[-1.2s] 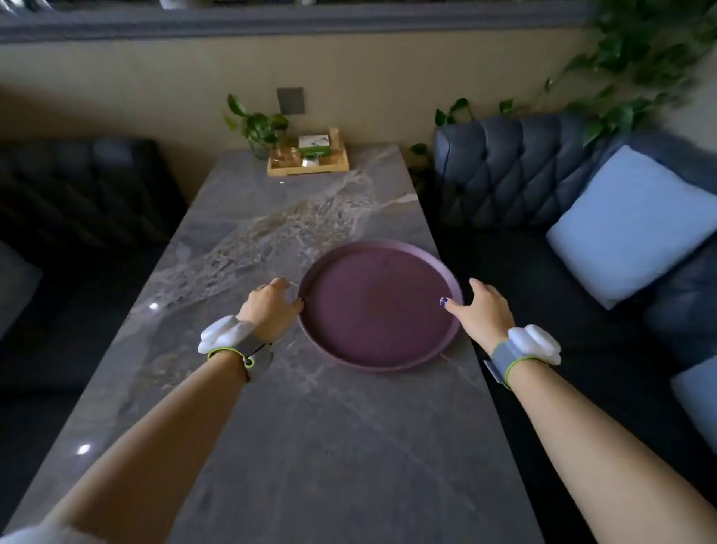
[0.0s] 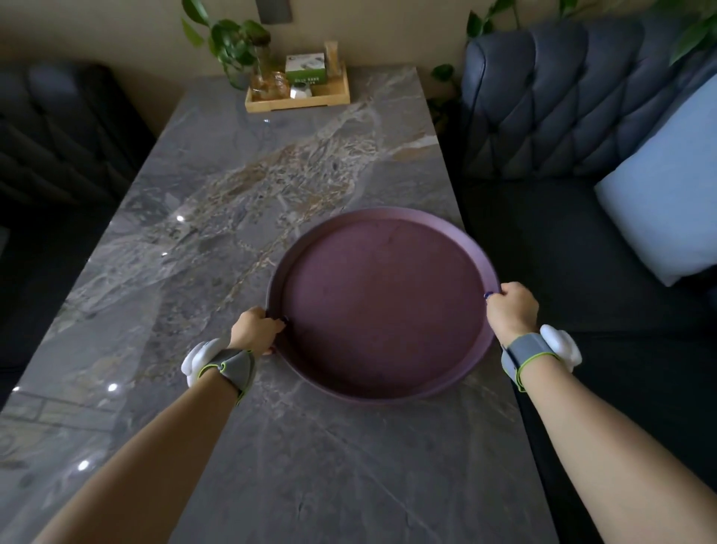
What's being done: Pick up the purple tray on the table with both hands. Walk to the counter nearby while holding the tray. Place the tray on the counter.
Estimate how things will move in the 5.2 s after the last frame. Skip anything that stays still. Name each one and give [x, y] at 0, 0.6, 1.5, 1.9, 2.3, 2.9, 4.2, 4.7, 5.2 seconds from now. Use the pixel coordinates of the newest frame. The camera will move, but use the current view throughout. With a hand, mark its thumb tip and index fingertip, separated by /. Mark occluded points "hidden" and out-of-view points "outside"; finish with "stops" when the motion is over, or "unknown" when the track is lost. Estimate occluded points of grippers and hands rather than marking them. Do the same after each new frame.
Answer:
round purple tray: [382, 303] [364, 324] hidden hidden hidden hidden hidden hidden hidden
left hand: [281, 324]/[273, 328] [214, 342]/[199, 358] unknown
right hand: [496, 297]/[493, 297] [531, 302]/[533, 300] unknown

